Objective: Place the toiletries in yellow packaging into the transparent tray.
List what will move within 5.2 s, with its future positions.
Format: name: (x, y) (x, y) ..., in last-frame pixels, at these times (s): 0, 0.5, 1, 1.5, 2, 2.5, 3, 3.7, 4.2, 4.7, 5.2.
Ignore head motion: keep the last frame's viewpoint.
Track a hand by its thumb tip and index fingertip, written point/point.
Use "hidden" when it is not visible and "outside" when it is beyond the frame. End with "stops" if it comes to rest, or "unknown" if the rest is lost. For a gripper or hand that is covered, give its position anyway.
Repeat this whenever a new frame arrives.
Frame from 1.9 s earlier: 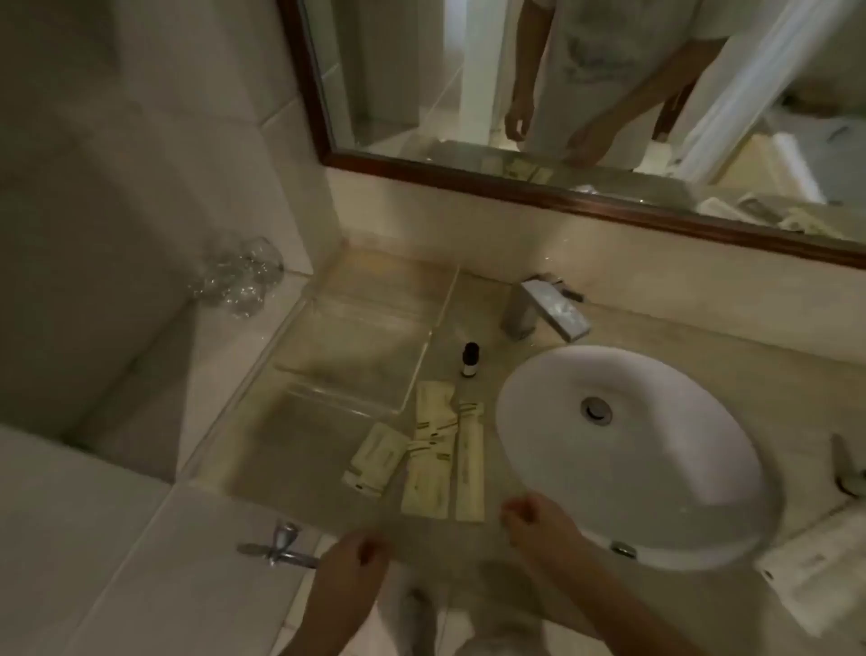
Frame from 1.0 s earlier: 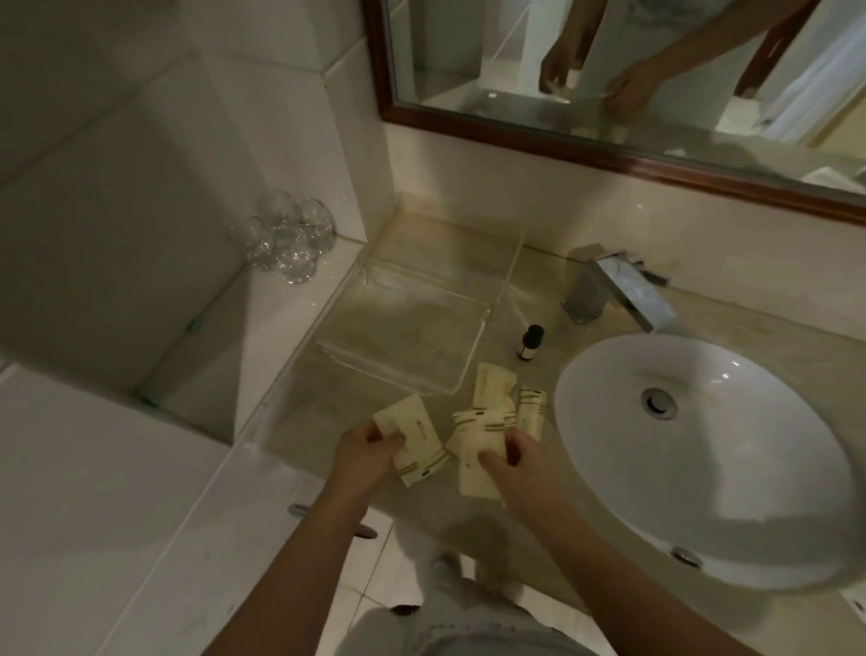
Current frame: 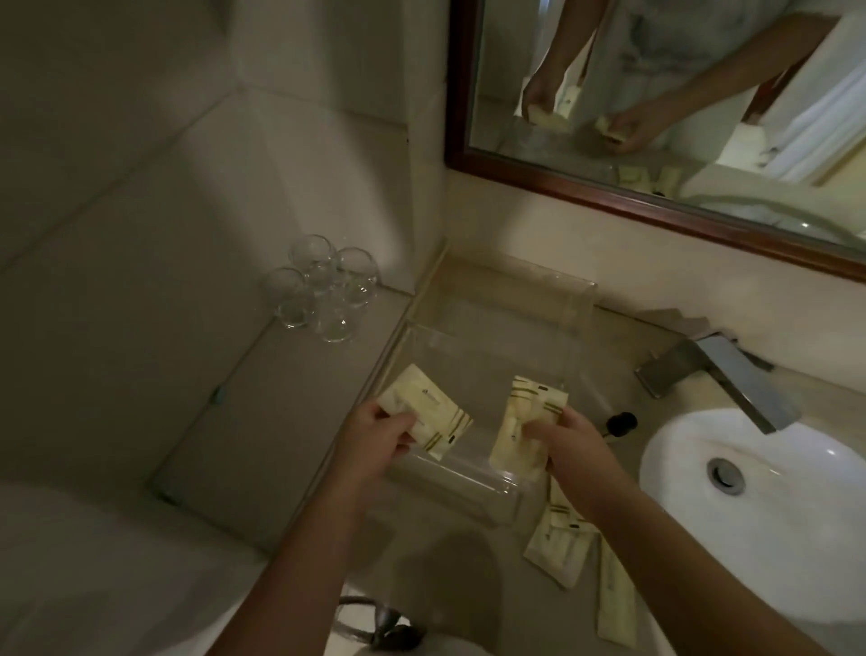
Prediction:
small yellow sachet: (528, 427) (517, 417) (495, 432) (483, 431) (481, 430) (490, 439) stops
small yellow sachet: (559, 549) (559, 549) (559, 549) (559, 549) (559, 549) (559, 549) (574, 562) (475, 473) (438, 393) (436, 378) (438, 374)
small yellow sachet: (568, 509) (568, 509) (568, 509) (568, 509) (568, 509) (568, 509) (571, 493) (563, 457) (530, 409) (513, 404) (514, 379)
left hand: (412, 416)/(414, 406) (409, 410)/(398, 391) (416, 426)/(406, 394) (445, 439)/(446, 419) (446, 442)/(445, 422) (547, 525)/(544, 523) (574, 565)/(542, 533) (458, 483)/(457, 460) (434, 417)/(437, 403) (430, 400)/(434, 386) (440, 400)/(441, 381)
right hand: (522, 430)/(515, 410) (528, 401)/(519, 401) (508, 441)/(529, 440) (488, 448)/(487, 426) (478, 444)/(483, 424) (640, 512)/(636, 502) (565, 515)/(578, 457) (565, 461)/(563, 443) (538, 418)/(533, 407) (521, 421)/(519, 406) (525, 396)/(516, 395)

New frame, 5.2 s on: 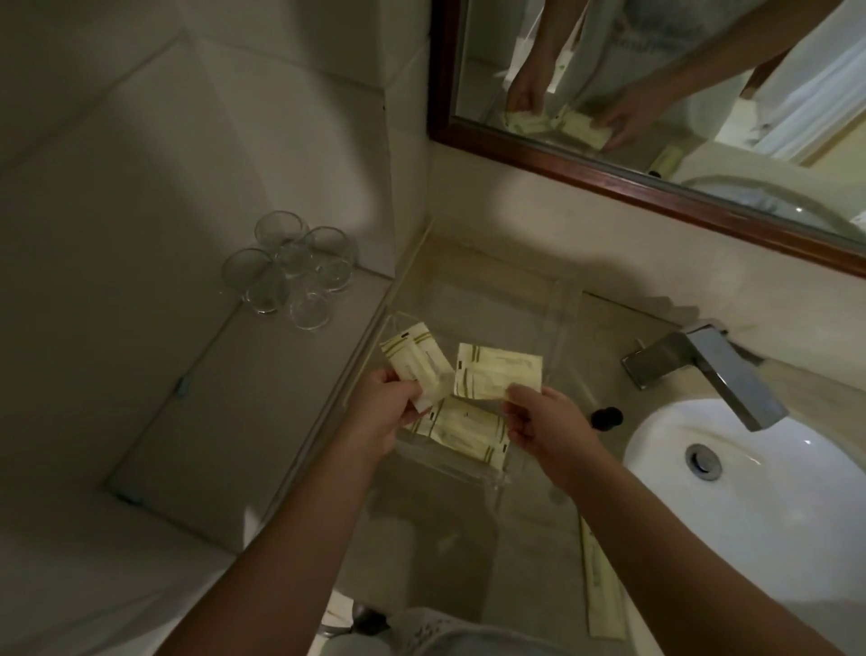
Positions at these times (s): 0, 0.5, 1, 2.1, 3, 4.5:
small yellow sachet: (418, 365) (412, 356) (406, 343) (420, 368) (427, 372) (422, 358)
small yellow sachet: (498, 373) (508, 373) (506, 377) (520, 396) (482, 383) (486, 383)
left hand: (420, 393)/(422, 372) (420, 386)/(414, 369) (423, 361)/(418, 361) (401, 331)/(401, 319) (421, 397)/(437, 369) (433, 406)/(441, 374)
right hand: (508, 390)/(500, 388) (524, 398)/(513, 391) (519, 401)/(510, 394) (526, 366)/(521, 371) (486, 393)/(488, 369) (467, 423)/(481, 375)

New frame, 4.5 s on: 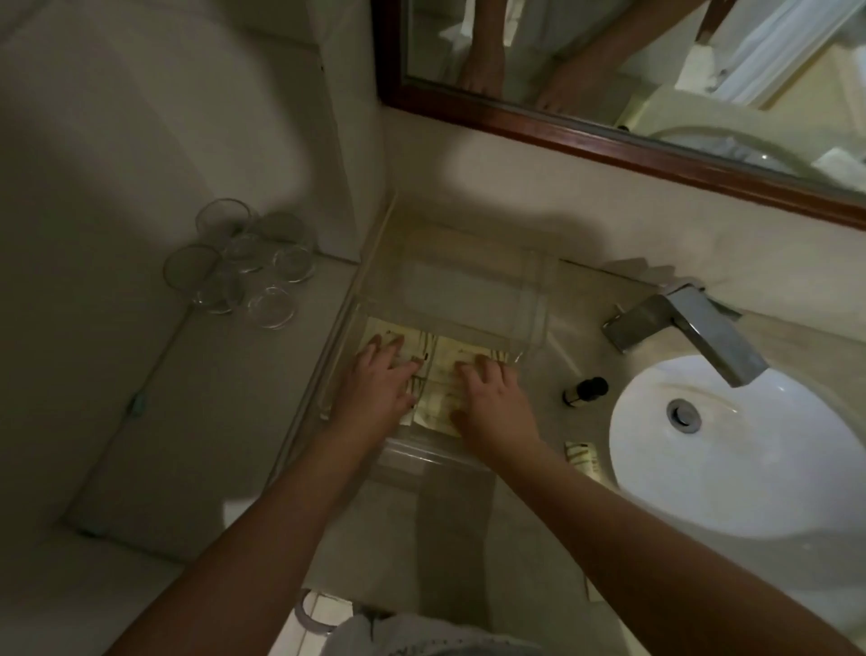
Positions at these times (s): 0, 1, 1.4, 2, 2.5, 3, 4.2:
long yellow packet: (586, 473) (576, 513) (464, 441) (405, 414) (419, 416) stops
small black bottle with white label: (585, 392) (585, 392) (585, 392) (585, 392) (585, 392) (585, 392) (364, 360)
left hand: (414, 394)/(419, 359) (568, 483)/(554, 442) (419, 409)/(421, 401) (346, 388)/(353, 387) (388, 410)/(390, 406) (538, 430)/(540, 411) (354, 426)/(360, 407)
right hand: (451, 408)/(461, 357) (580, 535)/(591, 543) (506, 450)/(497, 439) (436, 405)/(429, 403) (446, 407)/(445, 406) (588, 418)/(620, 391) (375, 361)/(383, 353)

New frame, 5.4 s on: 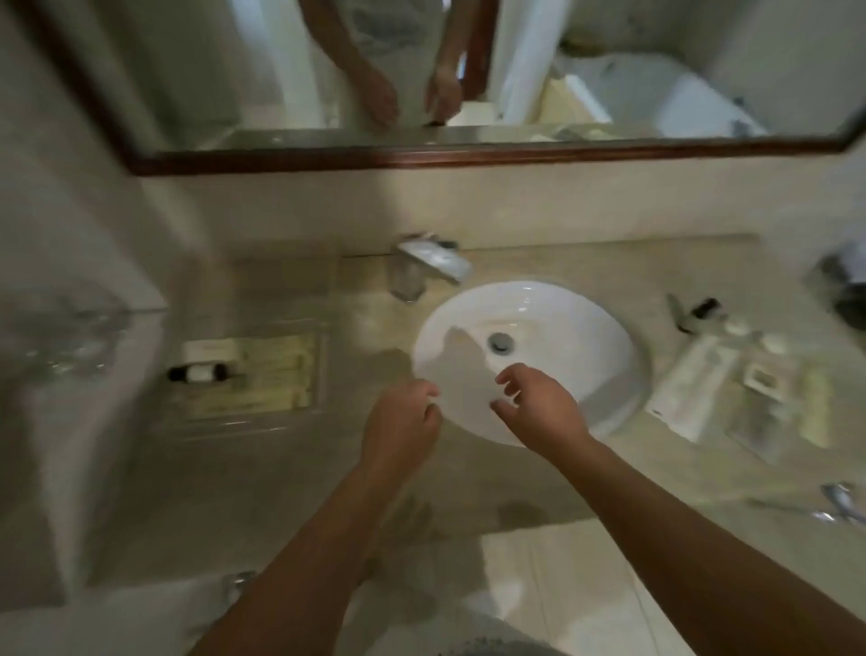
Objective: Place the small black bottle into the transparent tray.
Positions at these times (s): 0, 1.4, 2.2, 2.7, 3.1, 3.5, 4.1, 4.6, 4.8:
small black bottle with white label: (704, 310) (722, 305) (480, 407) (253, 468) (218, 384) (252, 357) (261, 366) (251, 367) (247, 368)
long yellow packet: (816, 404) (859, 379) (564, 375) (342, 399) (297, 349) (277, 331) (275, 336) (232, 362) (226, 393)
left hand: (430, 404)/(435, 392) (713, 318)/(705, 313) (486, 406)/(467, 408) (268, 468)/(247, 454) (226, 393)/(218, 377) (254, 363)/(254, 345) (253, 366)/(255, 348) (159, 350)/(165, 342) (162, 387)/(161, 379)
right hand: (490, 400)/(499, 380) (820, 388)/(821, 391) (531, 368)/(519, 374) (345, 391)/(342, 394) (310, 350)/(308, 358) (294, 344)/(295, 355) (292, 342)/(286, 344) (249, 359)/(243, 358) (240, 381)/(237, 381)

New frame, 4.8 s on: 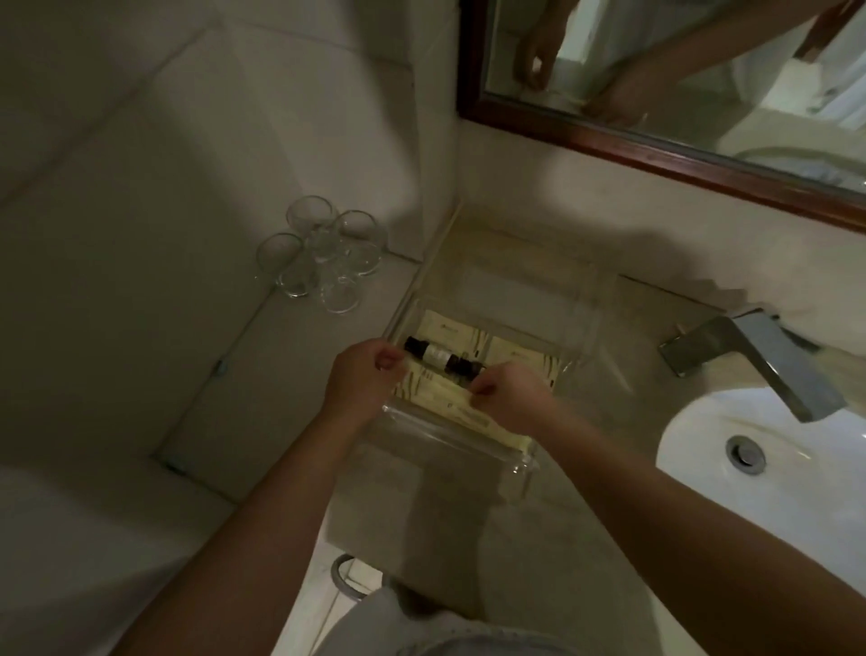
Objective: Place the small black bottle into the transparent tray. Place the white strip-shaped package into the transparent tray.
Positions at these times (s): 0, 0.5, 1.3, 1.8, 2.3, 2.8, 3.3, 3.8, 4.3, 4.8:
long yellow packet: (457, 403) (440, 401) (479, 419) stops
long white strip package: outside outside outside outside outside outside outside outside outside (497, 435)
long white strip package: outside outside outside outside outside outside outside outside (652, 577) (601, 455)
left hand: (404, 369)/(405, 359) (408, 382)/(407, 377) outside outside outside outside outside outside (552, 608)/(535, 581) (481, 401)/(470, 403)
right hand: (473, 396)/(466, 389) (470, 396)/(466, 401) outside outside outside outside outside outside (723, 558)/(643, 559) (595, 470)/(595, 453)

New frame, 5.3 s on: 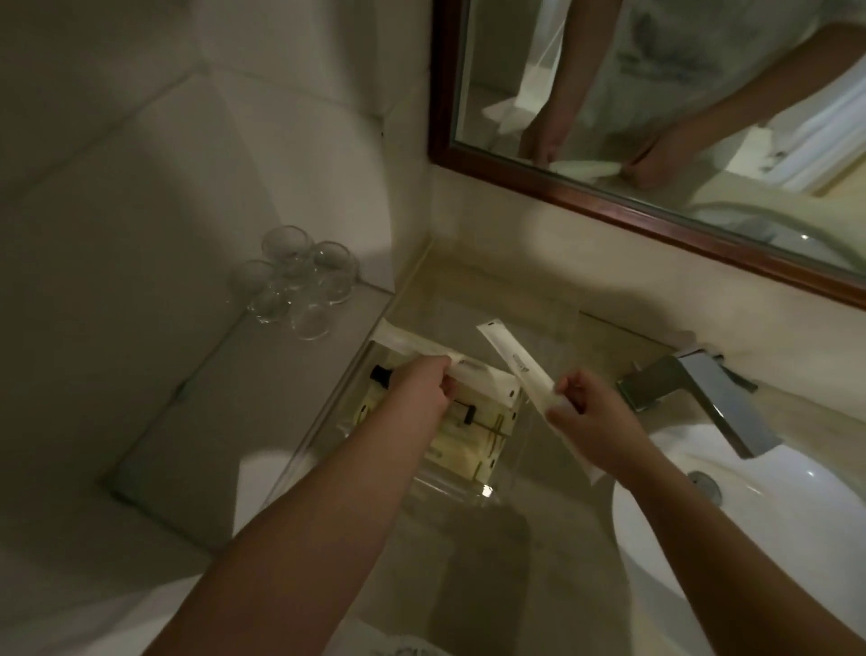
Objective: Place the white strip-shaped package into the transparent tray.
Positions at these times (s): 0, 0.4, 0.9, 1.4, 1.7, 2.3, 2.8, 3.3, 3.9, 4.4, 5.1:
long white strip package: (541, 394) (532, 387) (538, 401) (518, 402) (484, 438) (461, 411) (448, 382) (449, 384) (449, 386) (442, 381) (452, 388)
left hand: (457, 360)/(447, 362) (455, 369)/(443, 367) (446, 356)/(446, 369) (483, 347)/(477, 355) (496, 379)/(494, 369) (413, 411)/(415, 399) (397, 351)/(391, 338) (397, 359)/(393, 338) (397, 358)/(397, 343) (398, 359)/(392, 334) (431, 372)/(434, 367)
right hand: (547, 405)/(551, 398) (538, 394)/(543, 388) (544, 409)/(540, 406) (524, 417)/(525, 413) (515, 409)/(515, 394) (546, 419)/(545, 417) (515, 410)/(515, 428) (507, 405)/(525, 422) (495, 403)/(507, 389) (481, 401)/(495, 395) (490, 400)/(493, 405)

